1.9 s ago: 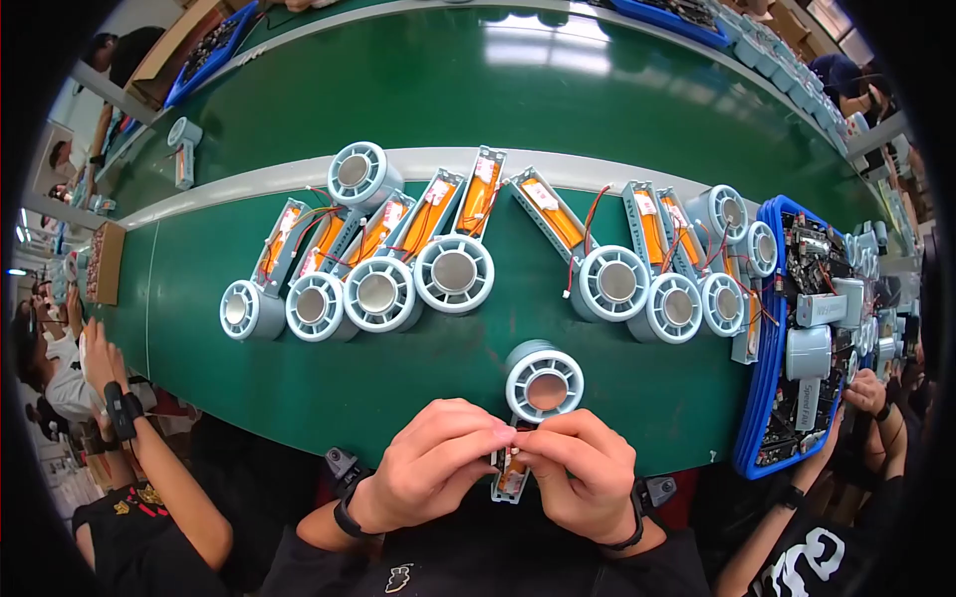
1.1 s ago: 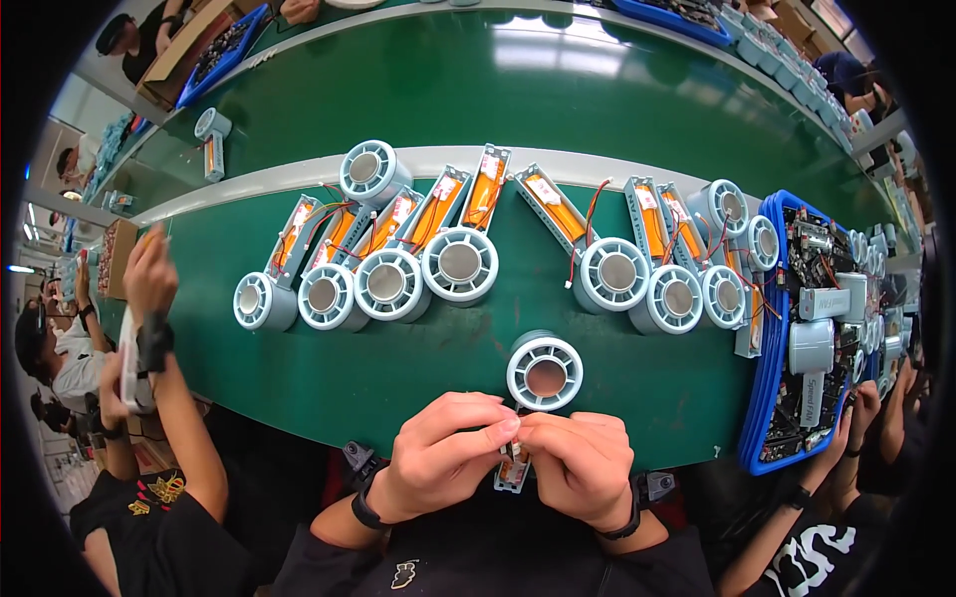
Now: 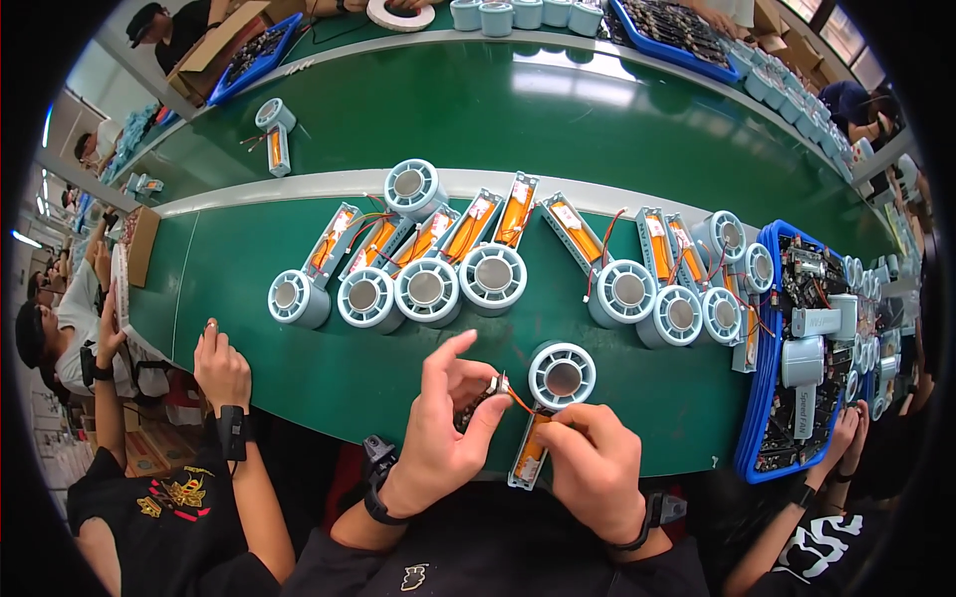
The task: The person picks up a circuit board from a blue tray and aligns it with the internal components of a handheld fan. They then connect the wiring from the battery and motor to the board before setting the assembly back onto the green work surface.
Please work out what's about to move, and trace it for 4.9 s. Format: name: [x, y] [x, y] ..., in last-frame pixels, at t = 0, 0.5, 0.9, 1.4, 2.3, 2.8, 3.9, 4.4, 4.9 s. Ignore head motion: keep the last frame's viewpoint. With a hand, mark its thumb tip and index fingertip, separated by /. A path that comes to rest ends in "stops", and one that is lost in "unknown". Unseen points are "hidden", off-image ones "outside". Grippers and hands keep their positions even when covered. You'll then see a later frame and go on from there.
light blue handheld fan with open handle: [550, 403] [550, 401] [546, 395] [542, 395] [567, 390] [569, 404] [564, 377] stops
small black circuit board: [490, 390] [525, 435] [515, 428] [519, 430] [545, 426] [603, 435] [606, 423] stops
left hand: [499, 401]/[479, 338] [520, 454]/[544, 418] [512, 450]/[526, 412] [518, 450]/[528, 416] [557, 435]/[564, 417] [553, 424]/[588, 408] [570, 410]/[573, 400] [575, 413]/[567, 399] [566, 425]/[560, 403]
right hand: [548, 438]/[545, 428] [548, 430]/[554, 421] [542, 437]/[547, 421] [545, 434]/[549, 422] [566, 413]/[580, 422] [589, 447]/[605, 440] [601, 425]/[603, 401] stops

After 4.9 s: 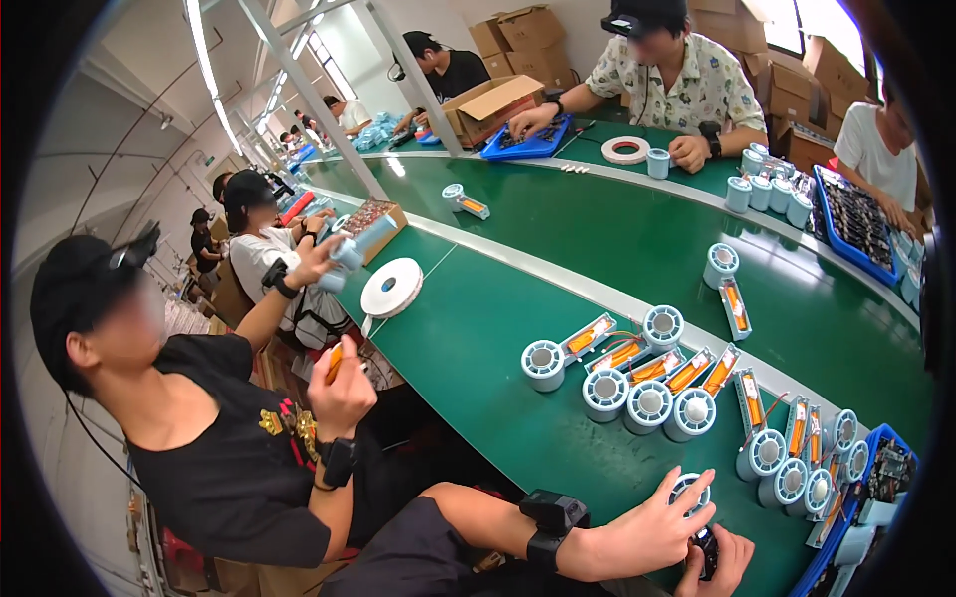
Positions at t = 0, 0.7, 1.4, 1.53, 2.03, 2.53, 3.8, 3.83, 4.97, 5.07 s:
light blue handheld fan with open handle: [690, 504] [697, 504] [736, 425] [700, 213] [751, 266] [793, 321] stops
light blue handheld fan with open handle: [726, 284] [726, 284] [726, 284] [726, 284] [726, 284] [836, 310] [702, 510] [697, 518] [697, 505] [697, 505]
light blue handheld fan with open handle: hidden hidden hidden hidden hidden hidden hidden hidden [602, 314] [579, 322]
left hand: [673, 542]/[678, 523] [678, 541]/[692, 521] [700, 450]/[702, 451] [681, 246]/[680, 240] [713, 248]/[699, 233] [810, 283]/[815, 260] [704, 544]/[743, 505] [718, 542]/[757, 499] [588, 392]/[605, 352] [668, 573]/[735, 516]
right hand: [701, 546]/[715, 528] [705, 552]/[712, 530] [740, 569]/[736, 547] [725, 560]/[721, 545] [685, 559]/[693, 543] [707, 583]/[701, 579] unknown

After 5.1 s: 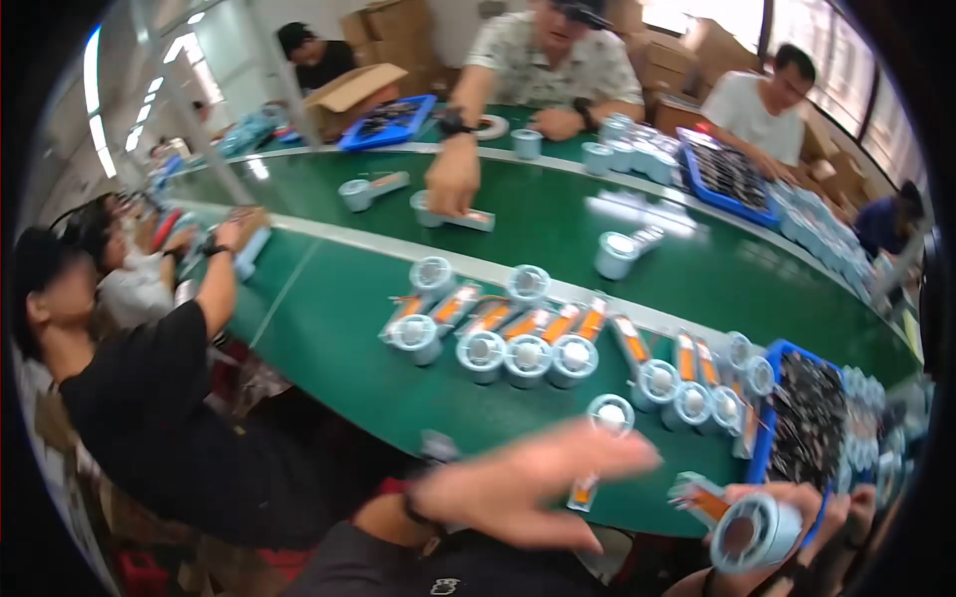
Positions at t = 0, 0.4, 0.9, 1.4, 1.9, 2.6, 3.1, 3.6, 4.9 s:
light blue handheld fan with open handle: [739, 522] [401, 304] [363, 289] [372, 293] stops
light blue handheld fan with open handle: [447, 213] [447, 213] [447, 213] [447, 213] [498, 237] [339, 237] [342, 269] [347, 305] [347, 305]
light blue handheld fan with open handle: [367, 191] [367, 191] [367, 191] [367, 191] [367, 191] [367, 191] [367, 191] [358, 221] [335, 279]
left hand: [580, 506]/[621, 438] [396, 339]/[386, 314] [360, 311]/[350, 299] [438, 396]/[439, 389] [509, 230]/[509, 217] [347, 252]/[331, 244] [395, 238]/[385, 229] [356, 239]/[339, 227] [533, 532]/[533, 508]
right hand: [725, 518]/[766, 477] [663, 495]/[710, 441] [685, 488]/[703, 457] [773, 469]/[785, 453] [776, 465]/[783, 460] [776, 467]/[783, 461] [775, 472]/[780, 466] [770, 470]/[778, 465] [547, 524]/[549, 503]

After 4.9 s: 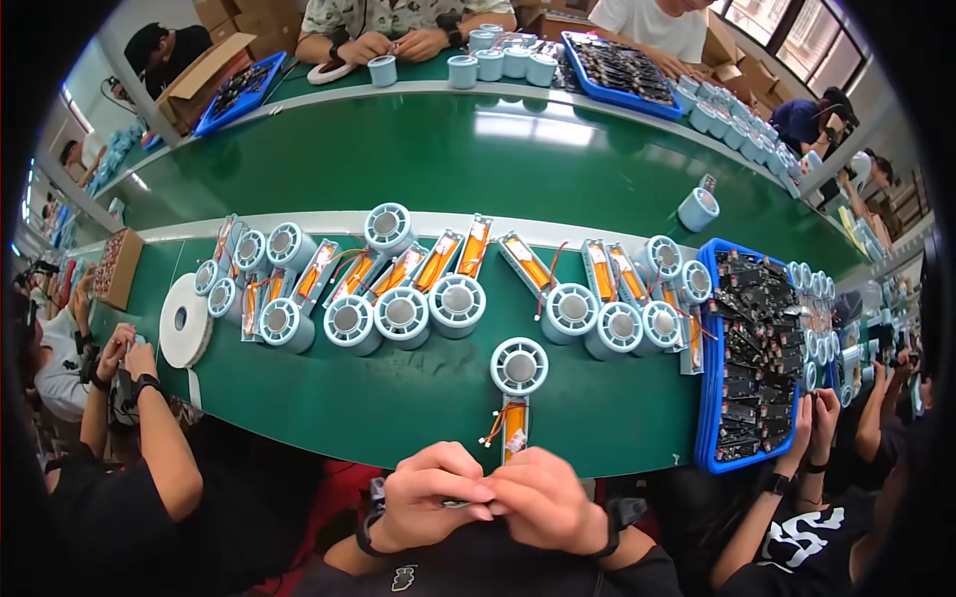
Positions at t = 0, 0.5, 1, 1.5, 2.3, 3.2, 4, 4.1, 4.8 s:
small black circuit board: [460, 503] [430, 458] [406, 420] [426, 411] [475, 398] [461, 431] [476, 433] [475, 433] [479, 423]
left hand: [489, 517]/[483, 486] [457, 443]/[467, 431] [455, 421]/[439, 402] [427, 426]/[407, 419] [460, 419]/[474, 385] [469, 432]/[488, 399] [481, 449]/[486, 417] [479, 448]/[484, 416] [485, 438]/[492, 412]
right hand: [505, 498]/[499, 481] [518, 439]/[492, 405] [521, 418]/[506, 402] [526, 423]/[504, 413] [521, 433]/[509, 424] [498, 427]/[489, 413] [502, 431]/[497, 416] stops

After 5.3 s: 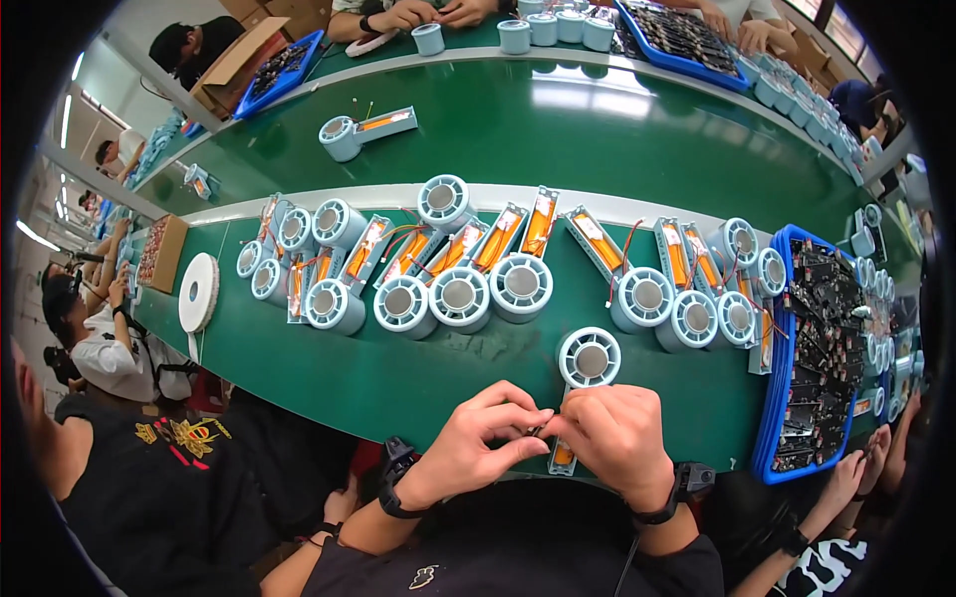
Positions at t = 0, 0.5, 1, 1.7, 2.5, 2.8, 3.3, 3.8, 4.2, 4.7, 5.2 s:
small black circuit board: [532, 430] [520, 439] [522, 402] [546, 398] [547, 386] [547, 381] [538, 373] [573, 419] [560, 415] hidden hidden
left hand: [539, 447]/[547, 422] [543, 459]/[553, 422] [522, 416]/[536, 380] [546, 409]/[560, 373] [548, 408]/[565, 390] [539, 385]/[539, 352] [540, 383]/[538, 343] [561, 430]/[579, 399] [550, 425]/[563, 397] [568, 427]/[575, 409] [577, 424]/[586, 404]
right hand: [548, 425]/[571, 421] [575, 422]/[589, 410] [603, 393]/[601, 387] [567, 391]/[563, 379] [556, 417]/[561, 396] [566, 416]/[567, 402] [572, 420]/[573, 404] [598, 410]/[597, 400] [582, 410]/[592, 389] [591, 411]/[599, 398] [598, 413]/[599, 378]

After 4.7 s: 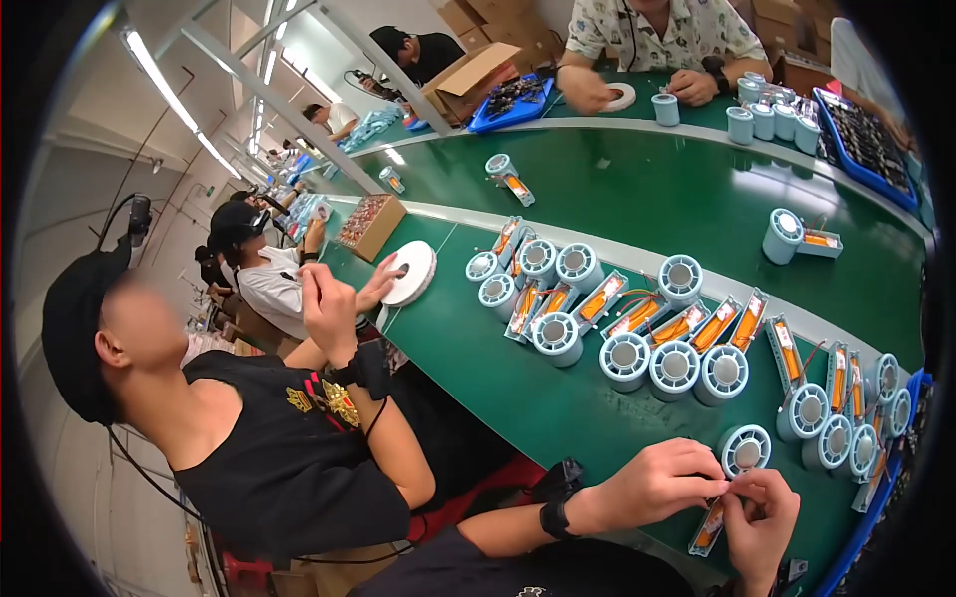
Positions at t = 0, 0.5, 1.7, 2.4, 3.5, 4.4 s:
left hand: [703, 500]/[718, 484] [712, 499]/[728, 482] [705, 485]/[717, 481] [701, 480]/[718, 470] [699, 490]/[717, 471] [720, 506]/[738, 480]
right hand: [724, 493]/[736, 483] [730, 496]/[744, 464] [711, 493]/[713, 478] [709, 491]/[714, 470] unknown

